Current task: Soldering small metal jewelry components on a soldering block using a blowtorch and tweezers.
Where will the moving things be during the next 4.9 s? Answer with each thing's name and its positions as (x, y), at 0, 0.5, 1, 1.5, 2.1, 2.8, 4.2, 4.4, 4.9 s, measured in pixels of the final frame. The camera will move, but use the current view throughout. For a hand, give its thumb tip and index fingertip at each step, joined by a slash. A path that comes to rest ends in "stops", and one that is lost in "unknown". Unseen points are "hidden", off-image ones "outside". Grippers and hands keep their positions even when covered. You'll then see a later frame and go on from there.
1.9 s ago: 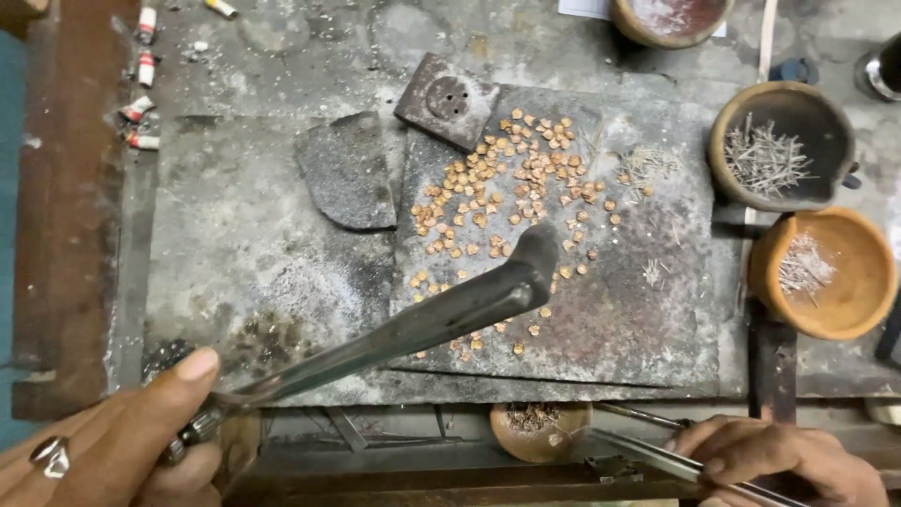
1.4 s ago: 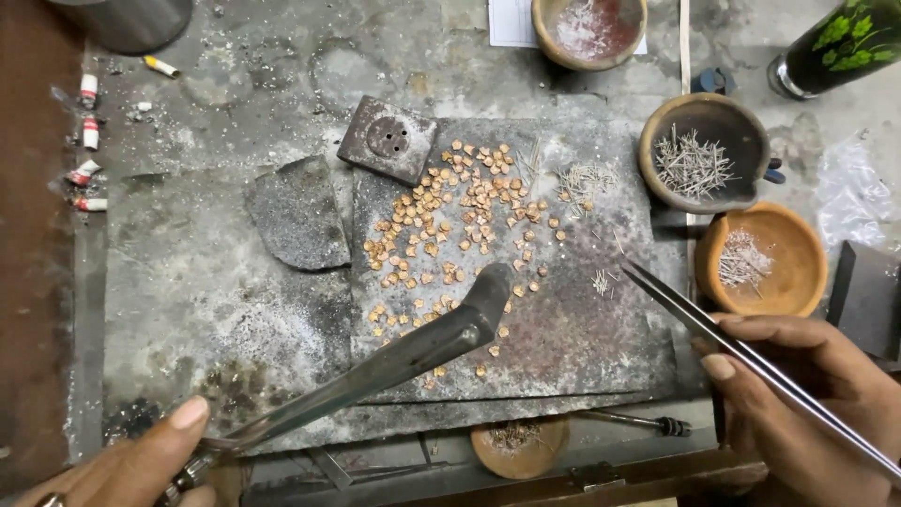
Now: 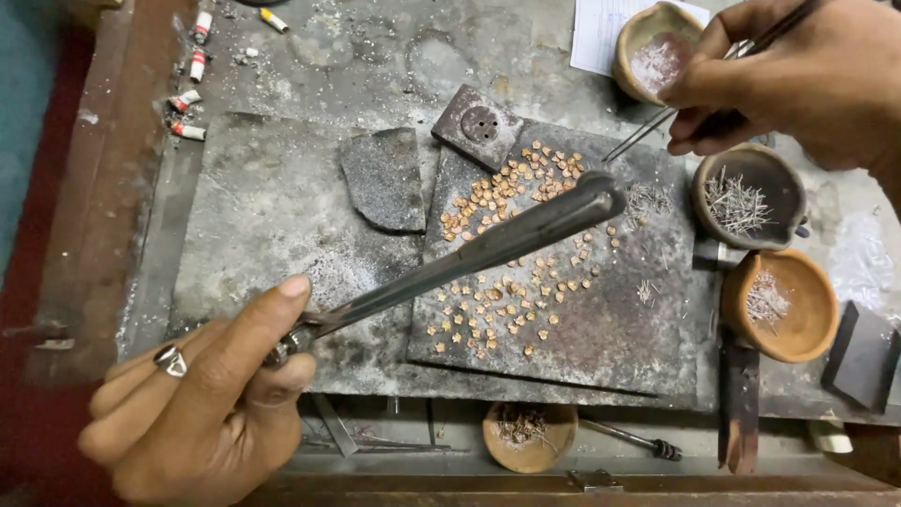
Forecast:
metal blowtorch: (458, 263) (469, 259) (484, 283) (495, 324) (548, 295) (567, 292) (486, 354) (482, 368) (479, 367)
steel tweezers: (711, 77) (747, 206) (786, 331) (791, 333) (771, 342) (760, 341) (713, 404) (708, 401) (692, 399)
left hand: (305, 342)/(281, 289) (317, 349)/(300, 283) (342, 341)/(328, 292) (337, 362)/(371, 301) (431, 327)/(433, 293) (465, 330)/(471, 290) (337, 383)/(346, 332) (336, 393)/(347, 350) (344, 385)/(348, 349)
right hand: (659, 93)/(683, 101) (764, 191)/(773, 223) (808, 327)/(793, 360) (783, 328)/(792, 341) (764, 338)/(786, 338) (730, 317)/(746, 326) (701, 405)/(717, 397) (700, 403)/(717, 400) (677, 396)/(693, 395)

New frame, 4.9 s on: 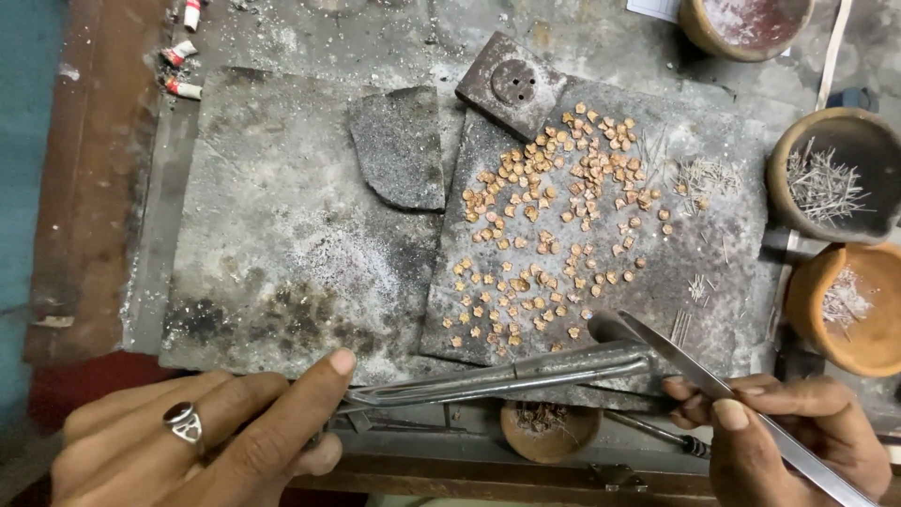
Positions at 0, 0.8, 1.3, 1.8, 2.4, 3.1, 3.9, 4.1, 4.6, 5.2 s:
metal blowtorch: (500, 379) (515, 372) (517, 368) (518, 366) (507, 354) (477, 324) (486, 318) (494, 325) (541, 354) (540, 355)
steel tweezers: (746, 413) (735, 405) (729, 403) (728, 402) (739, 414) (682, 442) (627, 490) (655, 491) (849, 357) (884, 252)
small copper flower piece: (586, 313) (586, 313) (586, 313) (586, 313) (586, 313) (628, 343) (591, 435) hidden hidden hidden
left hand: (344, 391)/(347, 354) (364, 381)/(373, 351) (369, 381)/(374, 348) (370, 380)/(377, 344) (327, 364)/(344, 328) (267, 404)/(278, 297) (271, 406)/(301, 297) (264, 371)/(325, 300) (373, 363)/(391, 327) (376, 372)/(392, 329)
right hand: (727, 407)/(747, 408) (721, 397)/(738, 406) (710, 400)/(730, 402) (707, 399)/(727, 399) (707, 388)/(725, 398) (681, 483)/(681, 463) outside/(672, 501) outside (860, 342)/(859, 358) (794, 246)/(837, 280)

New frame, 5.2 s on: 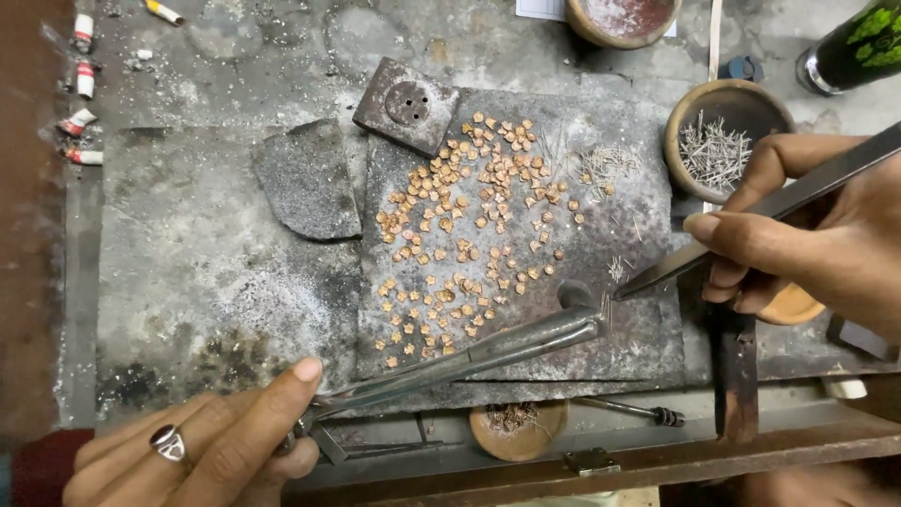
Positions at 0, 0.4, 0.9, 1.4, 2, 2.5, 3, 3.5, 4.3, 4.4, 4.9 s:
metal blowtorch: (462, 363) (463, 364) (465, 361) (463, 350) (517, 288) (556, 288) (568, 279) (570, 277) (484, 287) (452, 321) (385, 423)
steel tweezers: (760, 214) (762, 212) (786, 182) (789, 197) (767, 307) (780, 327) (780, 326) (779, 325) (753, 351) (731, 375) (671, 401)
left hand: (303, 408)/(304, 365) (306, 403)/(309, 367) (321, 404)/(323, 357) (317, 395)/(317, 352) (386, 346)/(397, 308) (430, 328)/(434, 300) (448, 331)/(450, 291) (456, 334)/(457, 290) (326, 351)/(335, 322) (239, 389)/(286, 353) outside/(225, 445)
right hand: (687, 220)/(729, 246) (680, 227)/(724, 256) (677, 212)/(730, 244) (697, 235)/(731, 250) (743, 272)/(761, 294) (753, 289)/(774, 302) (756, 287)/(771, 302) (754, 292)/(774, 303) (761, 336)/(776, 342) (741, 366)/(758, 372) (662, 392)/(684, 403)

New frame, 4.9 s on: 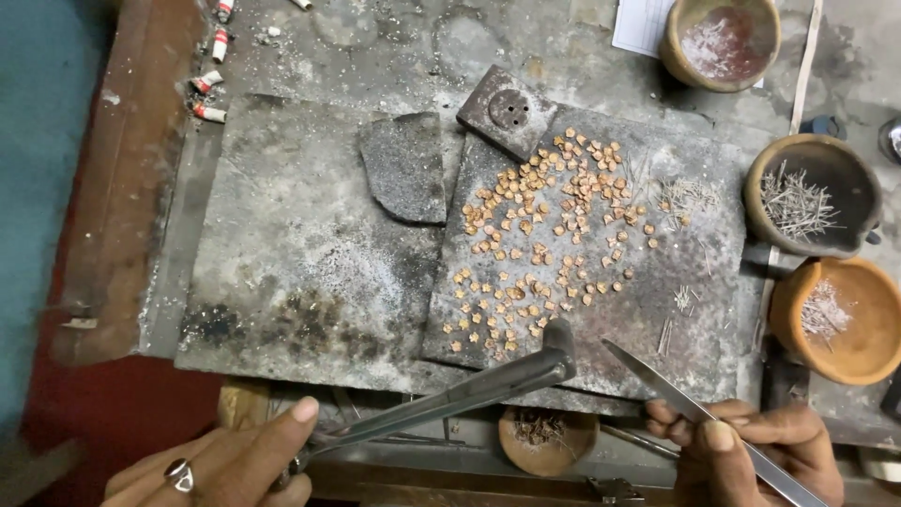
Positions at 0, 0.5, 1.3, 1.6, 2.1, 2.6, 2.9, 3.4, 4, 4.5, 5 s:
metal blowtorch: (443, 404) (454, 412) (481, 413) (481, 409) (483, 406) (486, 405) (486, 407) (482, 408) (433, 383) (472, 372) (477, 368)
steel tweezers: (725, 437) (714, 431) (714, 434) (713, 433) (711, 434) (709, 431) (710, 433) (710, 430) (740, 462) (788, 470) (783, 471)
small copper flower piece: (567, 338) (567, 338) (567, 338) (567, 338) (567, 338) (567, 338) (567, 338) (567, 338) (579, 385) hidden hidden
left hand: (301, 470)/(305, 393) (324, 446)/(320, 408) (346, 437)/(355, 406) (348, 428)/(357, 401) (350, 427)/(361, 401) (349, 425)/(359, 402) (349, 427)/(360, 405) (345, 431)/(358, 402) (285, 484)/(275, 390) (326, 438)/(342, 369) (309, 437)/(341, 353)
right hand: (718, 426)/(738, 441) (705, 423)/(725, 435) (710, 433)/(737, 446) (697, 428)/(729, 441) (698, 431)/(723, 440) (701, 426)/(722, 437) (702, 429)/(723, 438) (701, 428)/(724, 435) (733, 465)/(751, 469) (777, 493)/(820, 480) (779, 485)/(771, 480)

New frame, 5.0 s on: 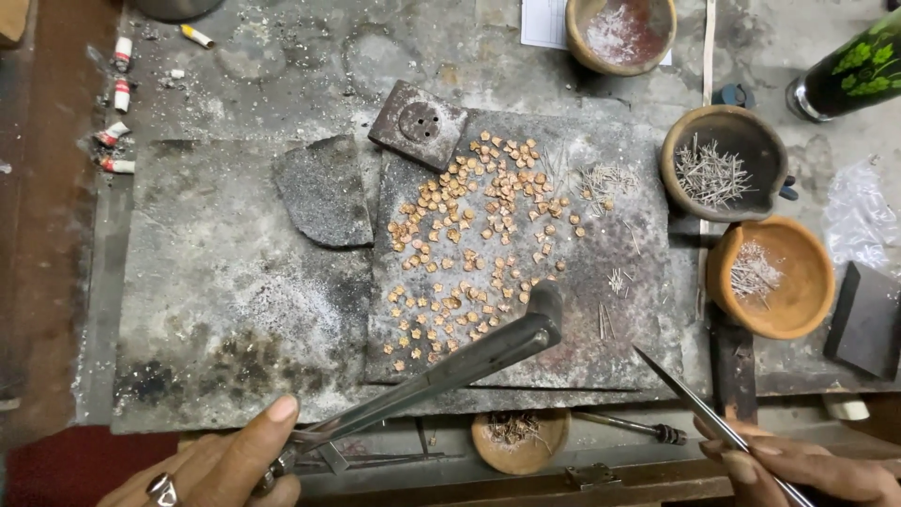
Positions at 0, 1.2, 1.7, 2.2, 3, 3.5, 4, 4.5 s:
metal blowtorch: (429, 383) (348, 356) (351, 354) (355, 353) (375, 360) (362, 369) stops
steel tweezers: (732, 437) (741, 327) (731, 327) (718, 348) (708, 323) (742, 405) (745, 397) (741, 390)
left hand: (264, 483)/(280, 394) (150, 265)/(85, 221) unknown
right hand: (729, 452)/(722, 447) (693, 299)/(713, 292) (683, 315)/(703, 302) (687, 341)/(697, 334) (654, 311)/(669, 296) (715, 385)/(731, 380) (709, 375)/(726, 365) (710, 375)/(727, 366)

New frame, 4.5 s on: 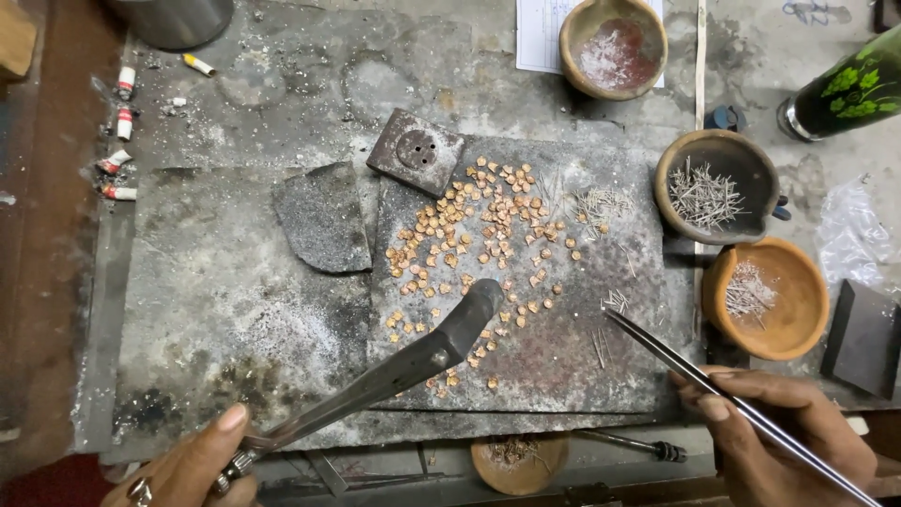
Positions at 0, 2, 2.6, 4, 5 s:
metal blowtorch: (369, 386) (376, 397) (363, 400) stops
steel tweezers: (739, 406) (717, 415) (779, 284) (778, 251) (749, 392)
left hand: (257, 506)/(229, 410) (261, 505)/(247, 441) (182, 399)/(204, 461) (200, 350)/(222, 391) (221, 413)/(256, 467)
right hand: (708, 391)/(725, 381) (687, 416)/(698, 390) (727, 269)/(748, 254) (740, 246)/(758, 230) (735, 402)/(731, 387)

